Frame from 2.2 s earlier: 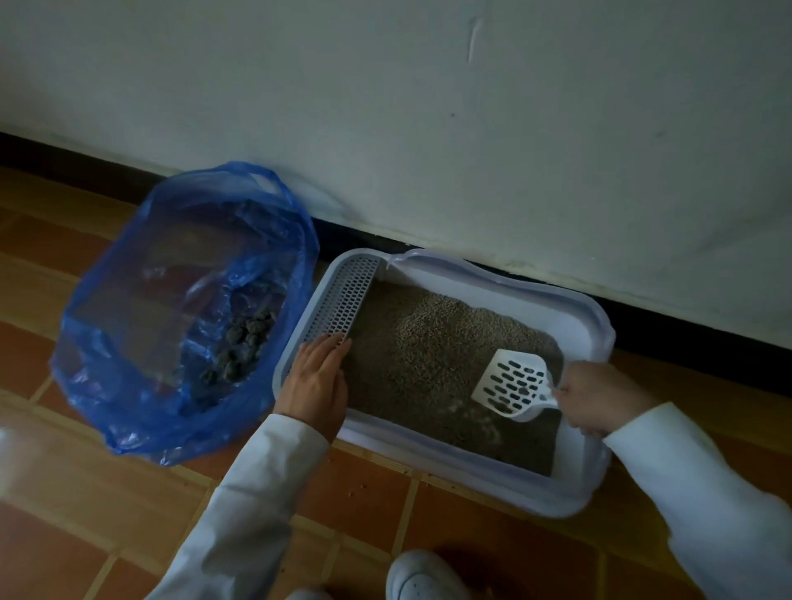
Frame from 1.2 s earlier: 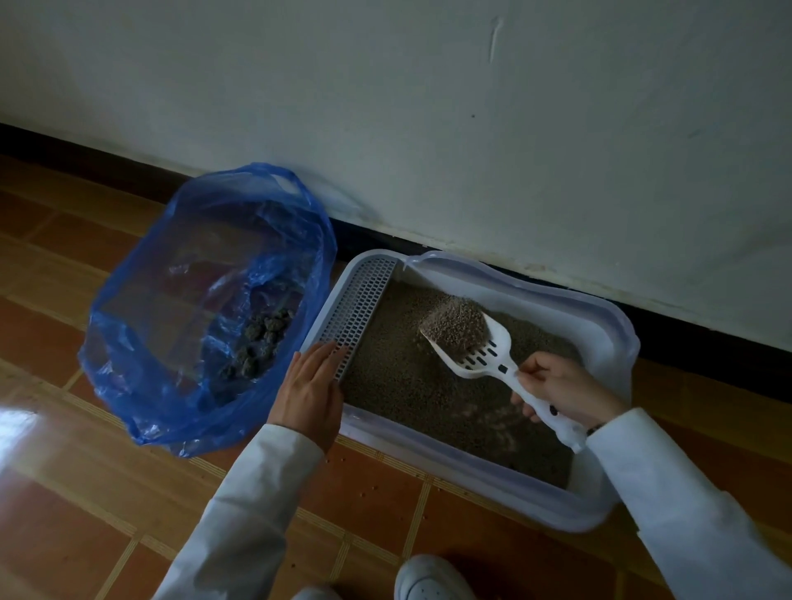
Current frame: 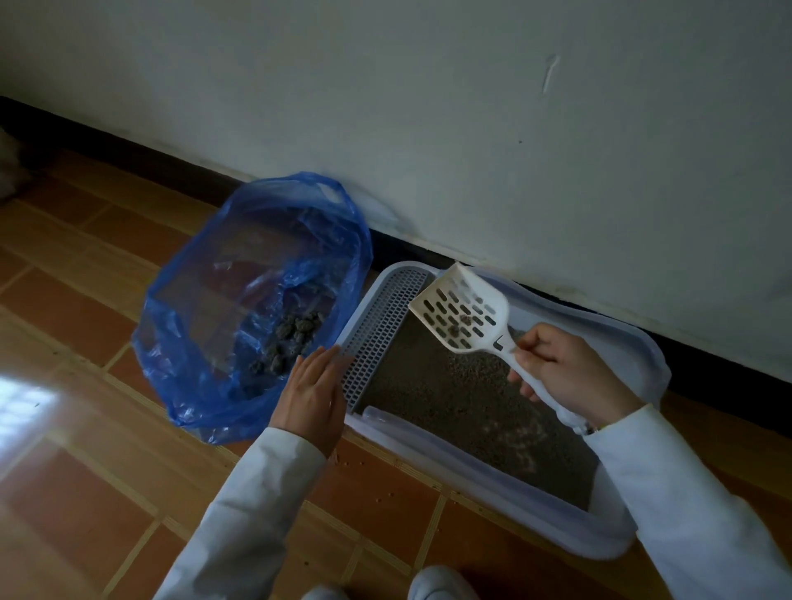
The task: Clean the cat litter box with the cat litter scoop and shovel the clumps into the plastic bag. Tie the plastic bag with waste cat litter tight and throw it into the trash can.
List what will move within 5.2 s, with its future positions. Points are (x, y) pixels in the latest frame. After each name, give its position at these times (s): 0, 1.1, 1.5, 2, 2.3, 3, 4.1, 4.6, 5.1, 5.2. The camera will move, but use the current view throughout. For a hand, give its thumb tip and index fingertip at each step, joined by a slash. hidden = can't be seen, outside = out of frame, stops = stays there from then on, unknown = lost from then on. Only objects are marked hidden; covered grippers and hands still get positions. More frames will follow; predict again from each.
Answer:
white slotted litter scoop: (480, 324) (222, 282) (312, 286) (545, 371) (576, 394) (519, 449) stops
blue plastic bag: (255, 309) (255, 309) (255, 309) (255, 309) (255, 309) (255, 309) (245, 301) (219, 307) (118, 235) (85, 225)
left hand: (334, 385)/(347, 355) (276, 399)/(279, 367) (304, 380)/(307, 349) (374, 368)/(382, 338) (384, 370)/(393, 346) (311, 382)/(314, 355) (199, 395)/(164, 411) (137, 392)/(139, 401) outside outside
right hand: (514, 352)/(512, 358) (339, 292)/(333, 274) (389, 304)/(391, 305) (563, 425)/(557, 407) (563, 449)/(578, 417) (439, 313)/(444, 316) (319, 205)/(329, 208) (302, 203)/(313, 202) (141, 34)/(155, 33) outside

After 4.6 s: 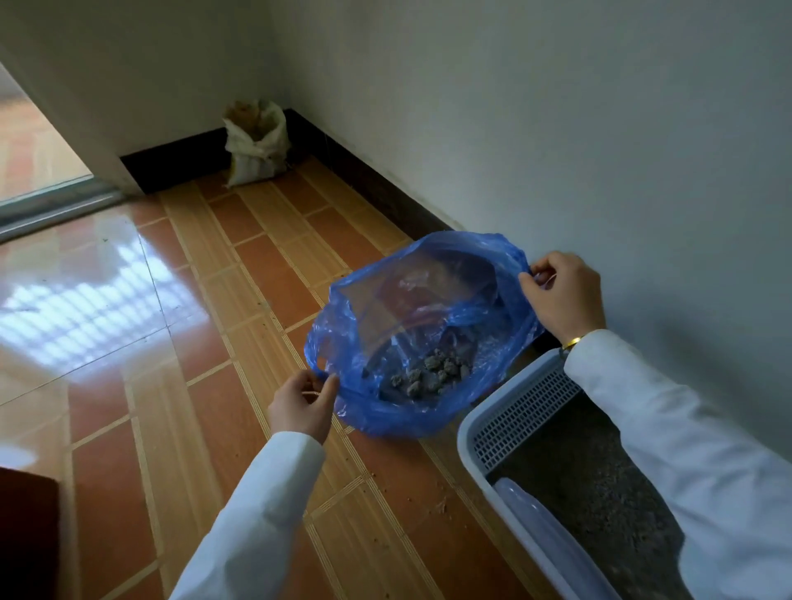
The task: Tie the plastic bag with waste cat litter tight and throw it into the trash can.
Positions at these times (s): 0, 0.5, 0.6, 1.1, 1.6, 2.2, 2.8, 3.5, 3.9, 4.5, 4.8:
blue plastic bag: (423, 334) (438, 271) (435, 261) (397, 306) (387, 366) (378, 372) (384, 392) (381, 370) (387, 368) (391, 403) (392, 404)
left hand: (336, 374)/(332, 381) (326, 172)/(310, 174) (322, 136)/(304, 131) (331, 156)/(337, 130) (362, 223)/(366, 196) (378, 220)/(391, 200) (376, 257)/(367, 290) (343, 226)/(362, 250) (282, 298)/(296, 299) (256, 388)/(269, 379) (251, 387)/(262, 379)
right hand: (524, 274)/(533, 276) (507, 134)/(515, 134) (504, 95)/(508, 94) (427, 113)/(420, 118) (402, 217)/(378, 163) (398, 215)/(395, 218) (399, 249)/(407, 221) (390, 241)/(395, 257) (472, 293)/(469, 307) (521, 363)/(524, 371) (531, 366)/(533, 379)

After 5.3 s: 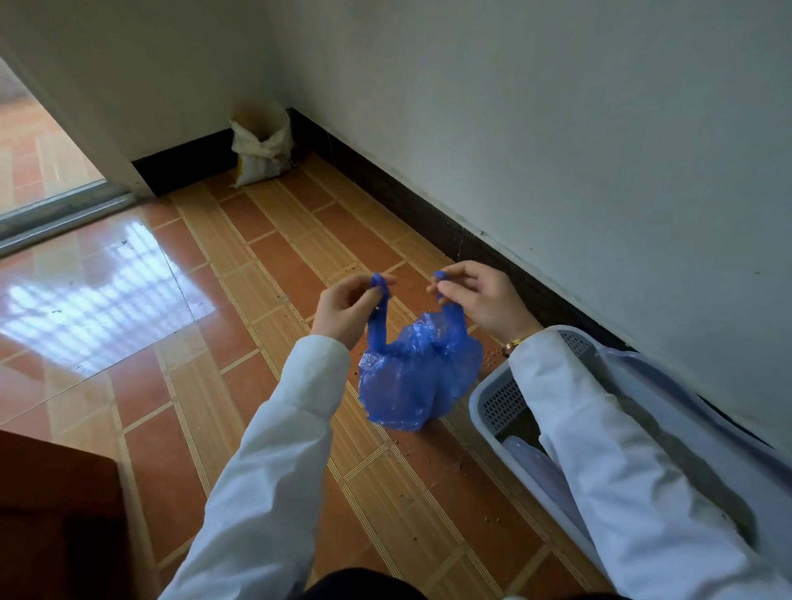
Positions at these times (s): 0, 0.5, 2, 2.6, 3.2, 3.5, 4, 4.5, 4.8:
blue plastic bag: (417, 370) (412, 389) (394, 368) (390, 324) hidden hidden hidden hidden hidden
left hand: (376, 287)/(394, 281) (406, 299)/(408, 280) (365, 302)/(361, 307) (357, 273)/(356, 272) unknown
right hand: (440, 287)/(433, 279) (404, 318)/(396, 275) (433, 297)/(431, 299) (423, 270)/(424, 268) unknown

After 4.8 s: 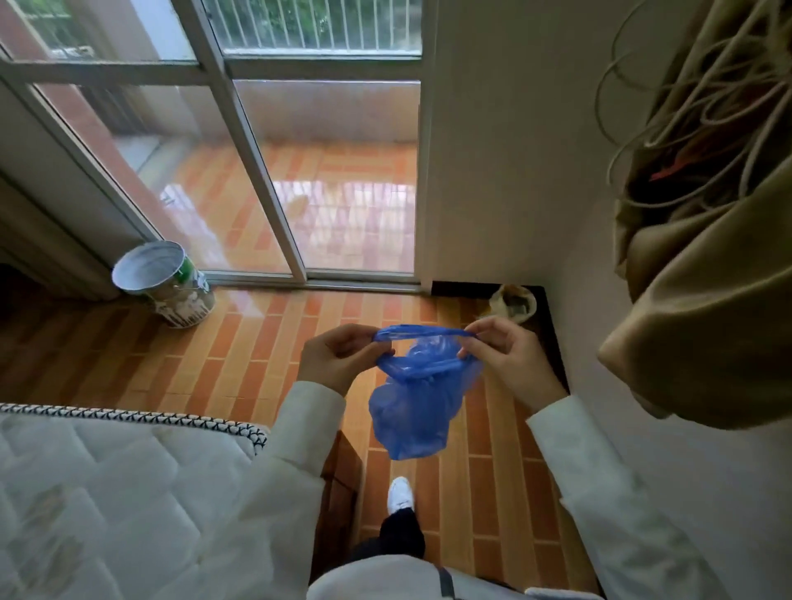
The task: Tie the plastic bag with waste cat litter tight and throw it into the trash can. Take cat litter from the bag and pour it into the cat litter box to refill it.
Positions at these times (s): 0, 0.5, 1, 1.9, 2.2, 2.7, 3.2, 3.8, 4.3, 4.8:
blue plastic bag: (420, 397) (350, 294) (284, 241) (148, 218) (126, 219) (139, 243) (162, 266) (167, 271) stops
left hand: (385, 349)/(385, 336) (299, 217)/(298, 210) (229, 157)/(224, 150) (71, 136)/(64, 137) (48, 143)/(43, 146) (64, 180)/(62, 183) (105, 218)/(101, 222) (38, 169)/(29, 171) (11, 135)/(4, 135) outside
right hand: (463, 341)/(463, 335) (355, 204)/(355, 198) (274, 141)/(272, 138) (106, 119)/(108, 118) (83, 130)/(85, 130) (91, 165)/(94, 168) (124, 210)/(126, 211) (81, 151)/(76, 150) (64, 111)/(57, 108) (63, 100)/(64, 94)

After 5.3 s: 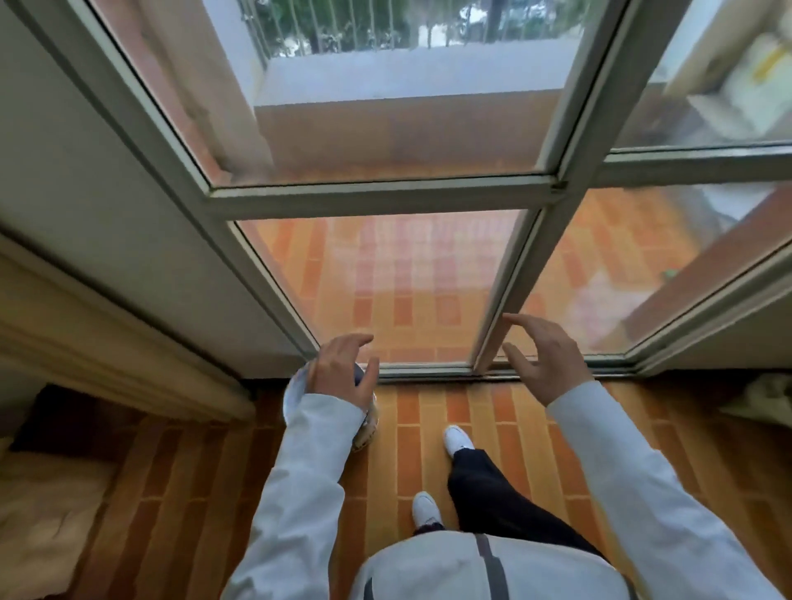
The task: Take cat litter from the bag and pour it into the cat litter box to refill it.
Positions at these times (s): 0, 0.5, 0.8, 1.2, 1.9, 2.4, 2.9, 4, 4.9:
cream and yellow cat litter bag: (765, 398) (765, 398) (765, 398) (765, 398) (765, 398) (765, 398) (765, 398) outside outside
left hand: (374, 358)/(371, 335) (540, 353)/(543, 332) (677, 376)/(682, 356) outside outside outside outside outside outside
right hand: (506, 347)/(506, 317) (705, 420)/(717, 393) outside outside outside outside outside outside outside

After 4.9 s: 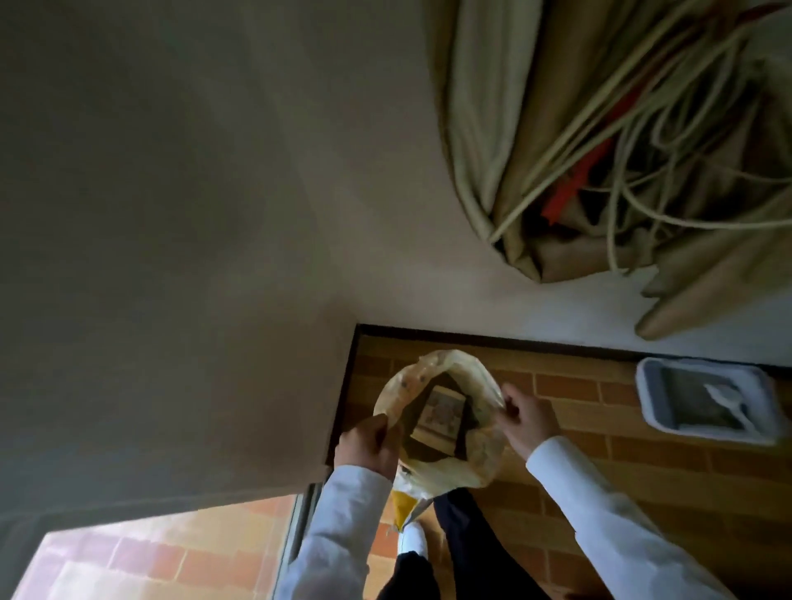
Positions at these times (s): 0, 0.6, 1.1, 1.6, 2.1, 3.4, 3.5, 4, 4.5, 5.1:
cream and yellow cat litter bag: (439, 429) (647, 520) outside outside outside (632, 392) (628, 394) (631, 401) (636, 402) (638, 404)
patterned paper cup: (439, 418) (664, 520) outside outside outside (637, 388) (632, 390) (637, 398) (620, 396) (628, 405)
left hand: (399, 423)/(390, 444) (612, 466)/(601, 470) outside outside outside (623, 395)/(620, 403) (620, 397)/(618, 405) (627, 404)/(621, 411) (633, 407)/(628, 417) (636, 408)/(630, 417)
right hand: (490, 412)/(488, 406) (741, 554)/(767, 576) outside outside outside (651, 382)/(656, 381) (646, 384)/(651, 383) (648, 392)/(648, 384) (620, 407)/(613, 379) (629, 413)/(618, 396)

